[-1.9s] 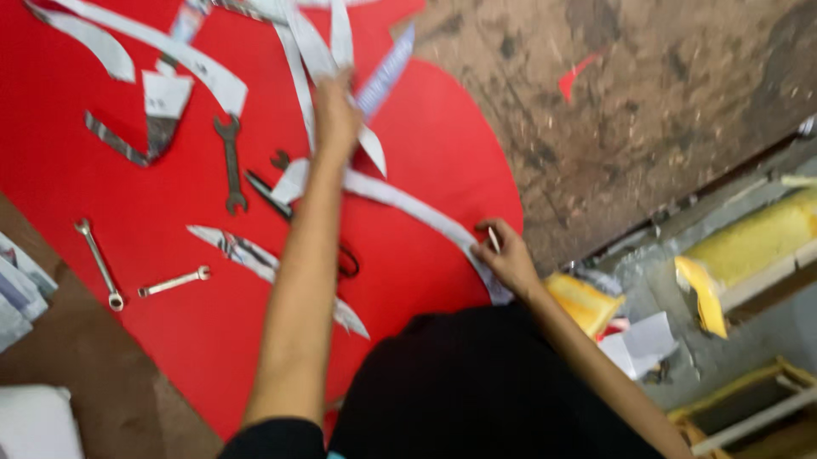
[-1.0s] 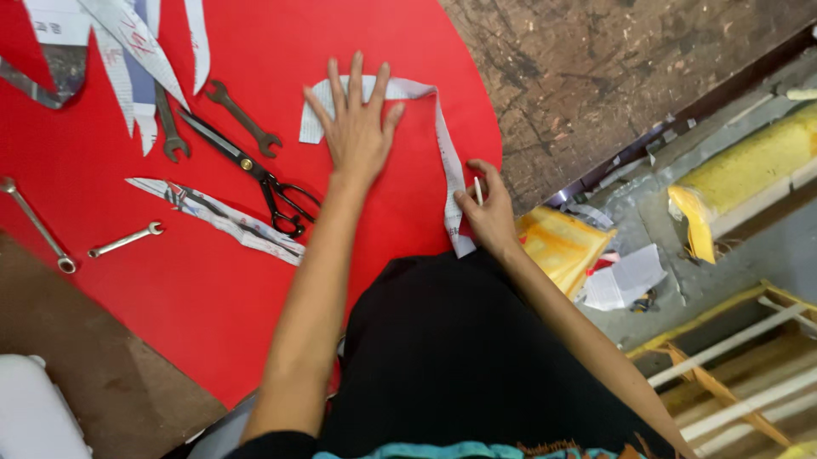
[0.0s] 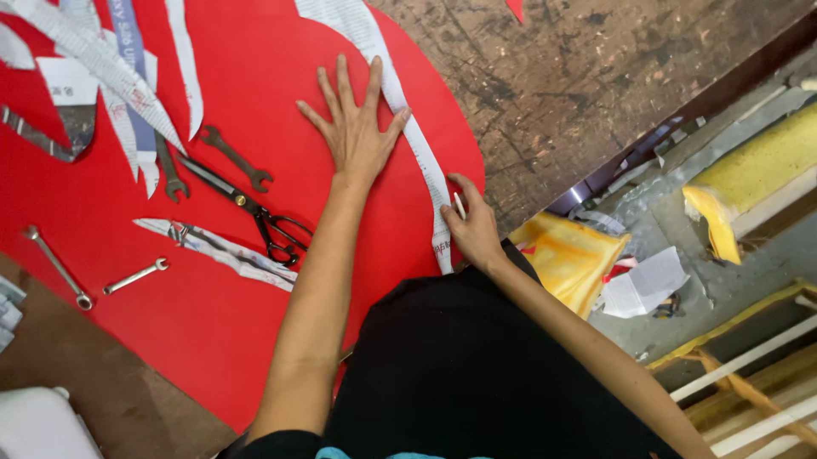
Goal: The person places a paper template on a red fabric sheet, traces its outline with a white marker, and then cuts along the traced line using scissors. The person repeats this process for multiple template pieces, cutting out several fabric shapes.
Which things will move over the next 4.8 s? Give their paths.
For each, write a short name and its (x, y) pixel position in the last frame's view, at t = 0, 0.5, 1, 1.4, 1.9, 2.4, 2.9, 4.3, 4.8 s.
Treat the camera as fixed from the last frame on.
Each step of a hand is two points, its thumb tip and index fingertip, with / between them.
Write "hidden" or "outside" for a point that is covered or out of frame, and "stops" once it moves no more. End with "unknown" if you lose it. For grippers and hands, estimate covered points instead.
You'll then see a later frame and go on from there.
long curved paper template: (403, 115) (415, 125) (416, 131) (430, 142) (414, 146) (390, 129) (415, 157) (410, 147) (384, 112)
white marker: (460, 205) (466, 207) (457, 215) (465, 214) (460, 219) (456, 218) (479, 233) hidden hidden
left hand: (408, 113)/(375, 60) (425, 136)/(417, 86) (416, 125)/(390, 74) (432, 154)/(413, 109) (431, 149)/(417, 102) (406, 135)/(372, 89) (404, 146)/(362, 110) unknown
right hand: (445, 207)/(454, 174) (451, 207)/(460, 176) (446, 219)/(457, 179) (450, 218)/(465, 178) (451, 225)/(454, 188) (448, 225)/(448, 188) (471, 244)/(463, 211) (460, 249)/(451, 215) (459, 247)/(448, 216)

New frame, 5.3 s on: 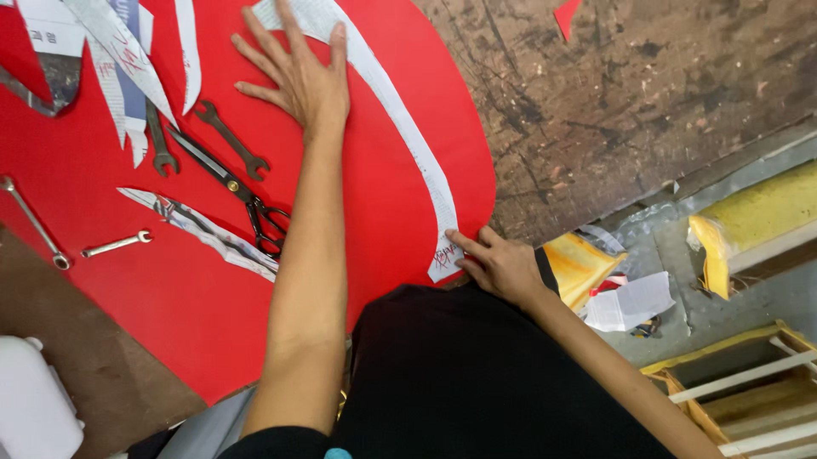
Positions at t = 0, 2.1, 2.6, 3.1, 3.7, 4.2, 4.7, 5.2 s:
long curved paper template: (393, 105) (373, 78) (385, 123) (410, 153) (397, 125) stops
white marker: hidden outside hidden hidden (526, 174) (542, 152) (548, 148) (464, 193)
short narrow paper template: hidden hidden hidden hidden hidden (244, 240) (240, 230) (390, 157)
left hand: (340, 32)/outside (367, 55)/(331, 26) unknown
right hand: (461, 263)/(450, 232) outside (457, 245)/(446, 198) (477, 226)/(467, 194) (510, 178)/(509, 147) (523, 154)/(519, 131) (529, 151)/(522, 130) (452, 210)/(445, 191)

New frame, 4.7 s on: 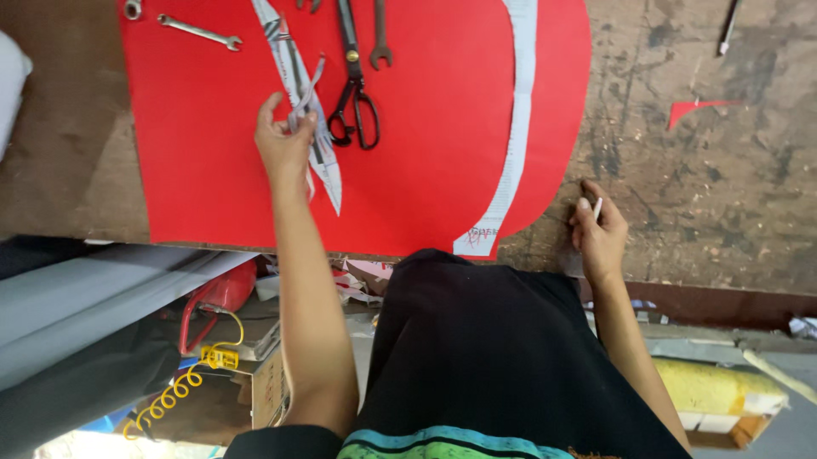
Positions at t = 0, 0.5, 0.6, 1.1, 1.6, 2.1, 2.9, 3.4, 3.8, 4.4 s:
white marker: (596, 209) (531, 193) (548, 188) (555, 170) (559, 171) hidden hidden (573, 221) (578, 212) (578, 205)
short narrow paper template: (304, 108) (500, 126) (523, 126) (554, 115) (548, 119) (546, 134) (546, 128) (555, 101) (216, 63) (187, 85)
long thin paper template with dark stripe: (296, 77) (296, 77) (296, 77) (296, 77) (296, 77) (296, 77) (296, 77) (296, 77) (296, 77) (270, 119)
left hand: (315, 117)/(280, 93) (510, 164)/(506, 118) (539, 150)/(542, 104) (553, 58)/(579, 21) (545, 140)/(555, 79) (530, 163)/(553, 79) (544, 153)/(553, 80) (542, 79)/(559, 61) (198, 60)/(161, 51) (267, 110)/(238, 97)
right hand: (583, 202)/(584, 185) (515, 199)/(515, 183) (526, 188)/(522, 188) (545, 161)/(544, 169) (546, 166)/(553, 169) (522, 222)/(524, 195) (523, 225)/(528, 197) (558, 208)/(562, 192) (559, 203)/(564, 188) (560, 199)/(566, 187)

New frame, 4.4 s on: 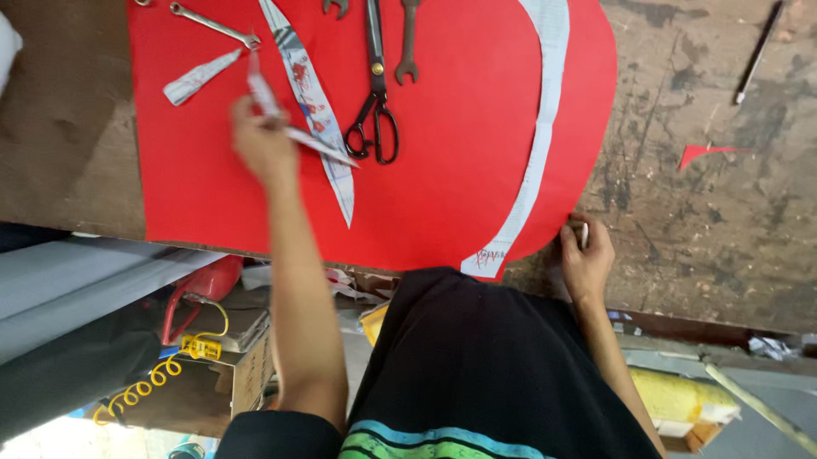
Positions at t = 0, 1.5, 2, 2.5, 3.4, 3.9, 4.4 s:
white marker: (585, 235) (582, 210) (565, 213) (557, 227) (547, 223) hidden hidden
long thin paper template with dark stripe: (291, 130) (239, 143) stops
leaf-shaped paper template with red print: (315, 108) (563, 147) (567, 148) (560, 157) (558, 161) stops
left hand: (280, 112)/(252, 97) (565, 142)/(577, 84) (576, 98)/(602, 69) unknown
right hand: (568, 228)/(574, 216) (559, 206)/(553, 207) (548, 208)/(563, 193) (546, 224)/(562, 205) (545, 225)/(552, 204) (528, 250)/(547, 215) (528, 249)/(548, 214)

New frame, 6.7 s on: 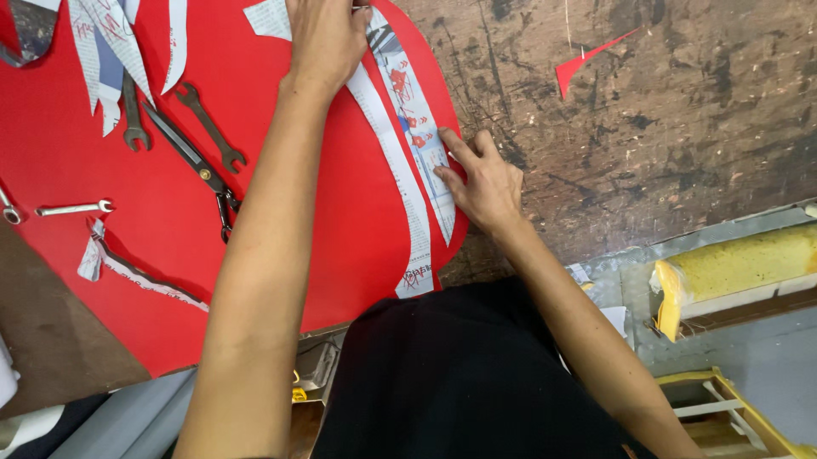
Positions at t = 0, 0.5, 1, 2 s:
leaf-shaped paper template with red print: (414, 117) (414, 117) (415, 122) (432, 151)
right hand: (438, 175)/(446, 131) (438, 175)/(447, 131) (468, 161)/(477, 126) (457, 239)/(458, 206)

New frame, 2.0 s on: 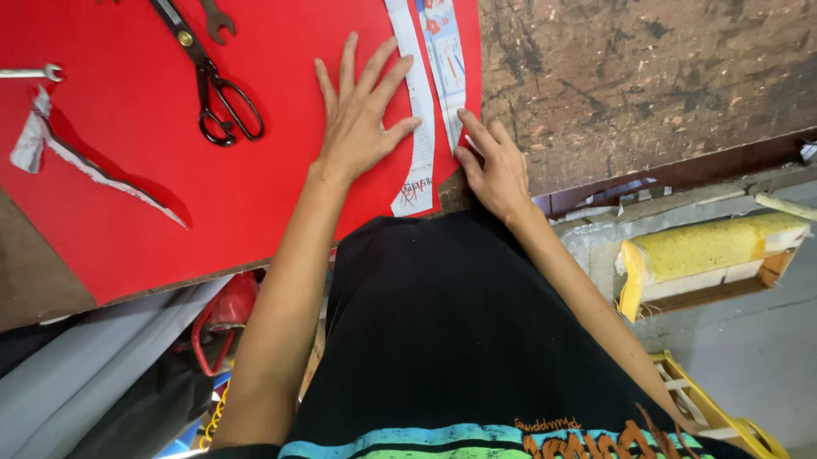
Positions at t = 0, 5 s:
leaf-shaped paper template with red print: (443, 45) (433, 6)
left hand: (417, 125)/(406, 60) outside
right hand: (459, 152)/(465, 112) (446, 106)/(454, 59)

